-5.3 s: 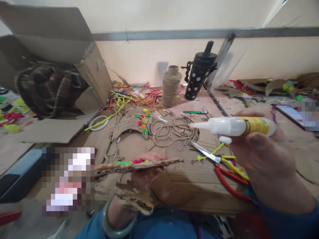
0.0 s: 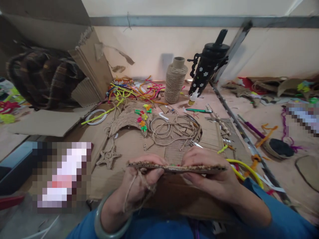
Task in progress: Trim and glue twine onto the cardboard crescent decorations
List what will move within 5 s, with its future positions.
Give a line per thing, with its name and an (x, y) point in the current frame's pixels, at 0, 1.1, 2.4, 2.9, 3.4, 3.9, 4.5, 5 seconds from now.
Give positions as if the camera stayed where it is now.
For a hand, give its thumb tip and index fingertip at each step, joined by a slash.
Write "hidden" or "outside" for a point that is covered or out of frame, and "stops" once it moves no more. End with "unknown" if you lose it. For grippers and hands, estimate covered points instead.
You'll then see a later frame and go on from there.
twine-covered cardboard crescent with colorful flowers: (177, 168) (177, 171) (183, 165) (195, 168) (198, 172) (198, 199) (205, 198) (203, 197)
left hand: (165, 168)/(166, 169) (165, 171)/(167, 170) (158, 162)/(157, 163) (167, 172)/(165, 161) (166, 166)/(167, 161) (165, 180)/(167, 171) (167, 187)/(167, 176) (165, 187)/(165, 176)
right hand: (183, 171)/(182, 175) (184, 177)/(180, 179) (200, 169)/(199, 172) (212, 174)/(209, 178) (215, 177)/(211, 179) (229, 192)/(214, 181) (171, 177)/(170, 183) (171, 174)/(169, 181)

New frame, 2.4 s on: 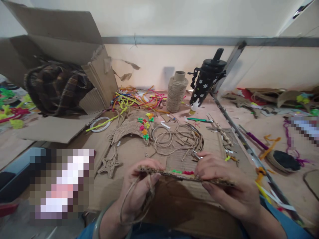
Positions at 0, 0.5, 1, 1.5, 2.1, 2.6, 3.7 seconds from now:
twine-covered cardboard crescent with colorful flowers: (184, 177) (197, 180) (200, 185) (201, 214) (207, 213) (206, 212) (198, 206)
left hand: (160, 173)/(159, 173) (169, 184)/(167, 172) (167, 177)/(168, 171) (166, 192)/(169, 182) (168, 199)/(169, 188) (167, 200)/(167, 188) (166, 194)/(166, 187)
right hand: (202, 181)/(201, 184) (214, 187)/(211, 191) (217, 191)/(213, 193) (231, 208)/(216, 194) (173, 189)/(172, 196) (173, 186)/(171, 193) (171, 185)/(171, 187)

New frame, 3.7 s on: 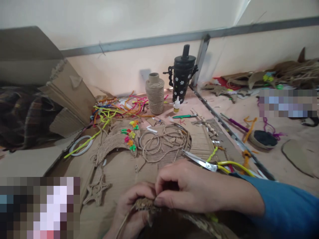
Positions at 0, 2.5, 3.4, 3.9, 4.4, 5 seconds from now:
white glue bottle with yellow label: (176, 106) (203, 183) (200, 193) (203, 197) (207, 204) (205, 196)
twine-covered cardboard crescent with colorful flowers: (188, 216) (191, 209) (197, 212) (199, 216) (203, 219) (200, 215)
left hand: (155, 211)/(154, 202) (152, 211)/(152, 194) (158, 209)/(158, 195) (160, 209)/(160, 196) (160, 210)/(161, 198) (161, 212)/(162, 197)
right hand: (157, 201)/(159, 201) (208, 207)/(194, 171) (198, 220)/(187, 184) (190, 216)/(191, 199) (188, 211)/(194, 208) (187, 207)/(191, 191)

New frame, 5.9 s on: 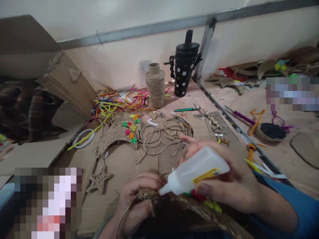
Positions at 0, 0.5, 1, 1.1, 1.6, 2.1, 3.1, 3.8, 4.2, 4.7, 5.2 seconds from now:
white glue bottle with yellow label: (196, 171) (204, 182) (202, 169) (204, 169) (208, 179) (208, 182) (210, 176) (219, 179) (210, 184) (211, 186) (222, 131)
twine-covered cardboard crescent with colorful flowers: (194, 205) (196, 206) (197, 204) (197, 203) (199, 207) (203, 209) (205, 207) (207, 208) (205, 210) (205, 210) (199, 203)
left hand: (159, 205)/(161, 190) (159, 202)/(161, 188) (157, 199)/(159, 188) (158, 200)/(160, 187) (159, 201)/(161, 189) (161, 203)/(162, 189) (161, 202)/(161, 190) (161, 197)/(162, 188) (160, 198)/(161, 188) (161, 197)/(160, 186) (158, 194)/(159, 187)
right hand: (186, 190)/(185, 170) (201, 233)/(183, 172) (189, 194)/(187, 160) (193, 192)/(192, 162) (191, 201)/(192, 173) (188, 197)/(196, 181) (197, 199)/(194, 173) (211, 210)/(201, 170) (194, 213)/(192, 178) (197, 217)/(193, 179) (222, 135)/(221, 119)

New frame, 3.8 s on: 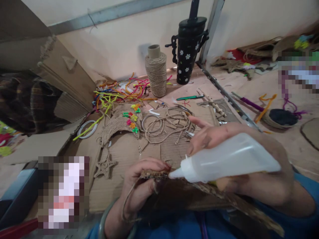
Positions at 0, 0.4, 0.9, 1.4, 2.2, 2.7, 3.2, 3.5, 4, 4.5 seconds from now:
white glue bottle with yellow label: (225, 160) (213, 167) (215, 168) (230, 113) (228, 78) (182, 85) stops
twine-covered cardboard crescent with colorful flowers: (208, 190) (206, 192) (206, 192) (201, 185) (190, 180) (188, 176) (187, 173) (191, 176) (193, 181) (193, 180)
scissors with red and yellow handles: hidden hidden hidden (219, 150) (219, 150) (219, 150) (219, 150) (219, 150) (220, 151) (242, 148)
left hand: (163, 181)/(164, 173) (162, 182)/(163, 172) (162, 181)/(162, 171) (160, 178)/(160, 172) (156, 175)/(157, 172) unknown
right hand: (214, 192)/(204, 154) (196, 194)/(194, 162) (198, 198)/(195, 163) (229, 117)/(228, 101) (218, 78)/(214, 77) (178, 86)/(180, 83) (181, 84)/(182, 80) (189, 116)/(182, 115) (218, 153)/(211, 149) (246, 163)/(235, 144)

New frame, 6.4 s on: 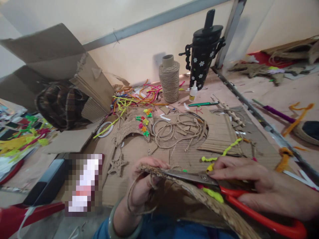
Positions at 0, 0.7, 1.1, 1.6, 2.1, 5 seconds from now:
scissors with red and yellow handles: (217, 183) (217, 182) (223, 184) (222, 187) (226, 187) (218, 182)
left hand: (159, 178)/(157, 170) (159, 179)/(157, 169) (157, 184)/(155, 173) stops
right hand: (231, 199)/(207, 183) (235, 201)/(208, 183) (242, 203)/(217, 179) (238, 206)/(211, 185) (244, 205)/(217, 181) (231, 200)/(207, 181)

